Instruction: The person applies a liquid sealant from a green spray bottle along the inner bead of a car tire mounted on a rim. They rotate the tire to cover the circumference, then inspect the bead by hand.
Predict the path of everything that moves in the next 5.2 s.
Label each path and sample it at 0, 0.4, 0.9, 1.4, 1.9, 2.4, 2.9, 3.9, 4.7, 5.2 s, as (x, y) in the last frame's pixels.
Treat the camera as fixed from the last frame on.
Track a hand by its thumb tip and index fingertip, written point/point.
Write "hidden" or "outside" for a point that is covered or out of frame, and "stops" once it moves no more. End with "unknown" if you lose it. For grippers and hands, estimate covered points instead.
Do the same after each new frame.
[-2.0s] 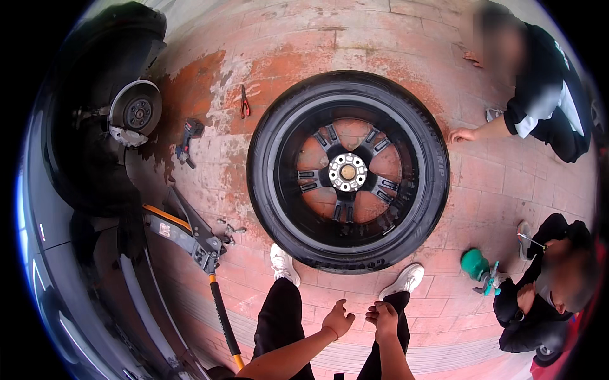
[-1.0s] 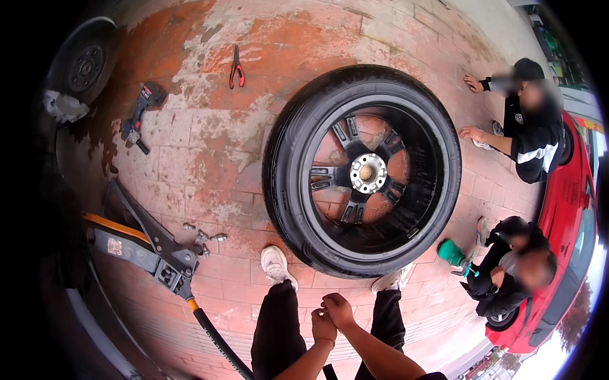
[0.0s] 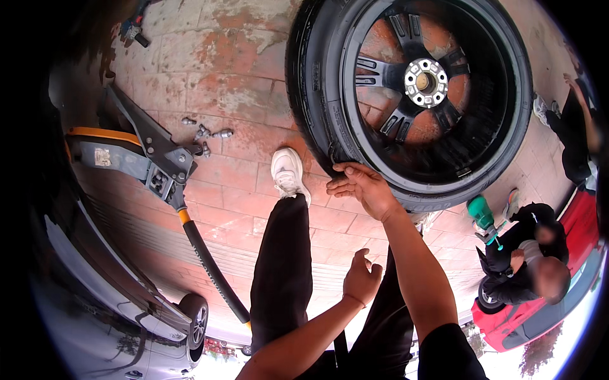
left hand: (376, 266)/(365, 251) (373, 267)/(364, 255) (398, 208)/(413, 180) (443, 206)/(458, 186) (459, 203)/(470, 190) (446, 209)/(463, 195) (489, 175)/(495, 170) (525, 70)/(525, 59) outside outside
right hand: (349, 167)/(335, 169) (376, 192)/(363, 195) (397, 264)/(390, 261) (413, 270)/(404, 268) (420, 268)/(411, 266) (417, 267)/(407, 266) (429, 260)/(420, 259) (423, 248)/(413, 248) (410, 237)/(401, 238) (407, 238)/(399, 237)

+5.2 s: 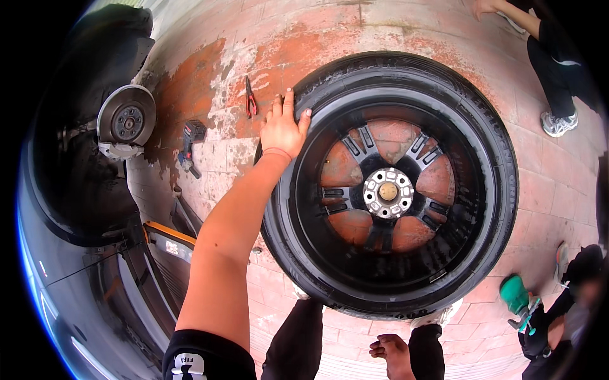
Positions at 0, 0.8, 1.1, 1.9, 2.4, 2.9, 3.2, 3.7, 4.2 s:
left hand: (307, 111)/(287, 89) (283, 216)/(255, 206) (287, 233)/(260, 226) (292, 252)/(266, 246) (288, 253)/(264, 245) (289, 254)/(264, 248) (268, 261)/(267, 247) (302, 247)/(275, 248) (303, 247)/(277, 249)
right hand: (385, 341)/(378, 340) (434, 315)/(429, 313) (456, 280)/(447, 274) (452, 269)/(443, 261) (445, 267)/(437, 260) (445, 263)/(437, 256) (454, 270)/(446, 263) (438, 299)/(428, 296) (415, 323)/(404, 328)

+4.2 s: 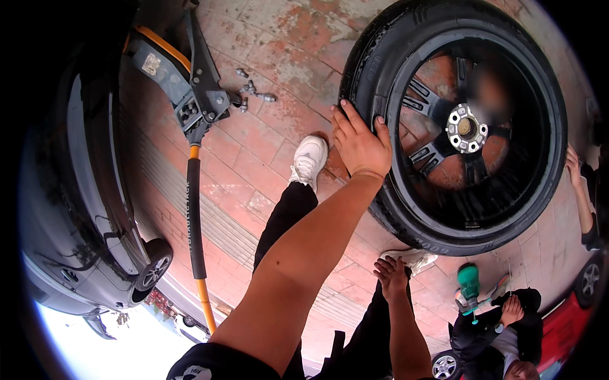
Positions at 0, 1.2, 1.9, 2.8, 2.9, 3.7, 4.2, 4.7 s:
black car tire on alloy rim: (457, 127) (457, 127) (457, 127) (457, 127) (457, 127) (456, 128) (491, 152) (513, 165)
left hand: (379, 119)/(341, 101) (368, 121)/(328, 111) (358, 117)/(329, 114) (312, 130)/(325, 117) (364, 141)/(365, 115) (433, 220)/(440, 203) (465, 286)/(488, 247) (533, 271)/(534, 231)
right hand: (401, 258)/(385, 258) (391, 269)/(377, 271) (395, 266)/(381, 269) (404, 260)/(389, 257) (424, 250)/(411, 243) (442, 226)/(434, 212) (466, 290)/(465, 270) (520, 310)/(505, 300)

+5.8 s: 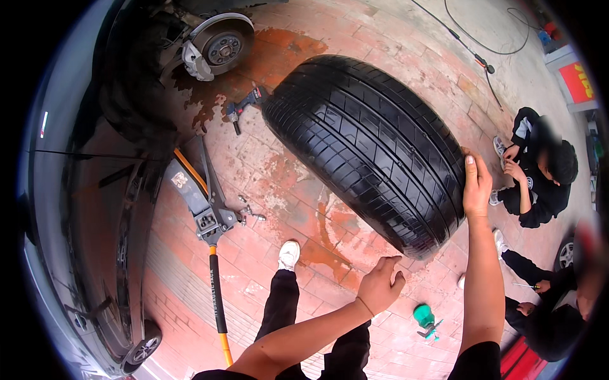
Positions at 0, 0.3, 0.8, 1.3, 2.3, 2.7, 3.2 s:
black car tire on alloy rim: (369, 155) (386, 169) (403, 183) (414, 206) (437, 248) (423, 251) (431, 243)
left hand: (399, 268)/(399, 253) (311, 112)/(310, 95) (384, 92)/(385, 99) (405, 132)/(411, 143) (379, 328)/(380, 315) (358, 261)/(360, 248) (352, 289)/(355, 285)
right hand: (472, 154)/(467, 148) (490, 175)/(481, 169) (489, 225)/(499, 215) (510, 233)/(511, 226) (446, 315)/(443, 300) (429, 313)/(428, 300) (412, 312)/(418, 305)

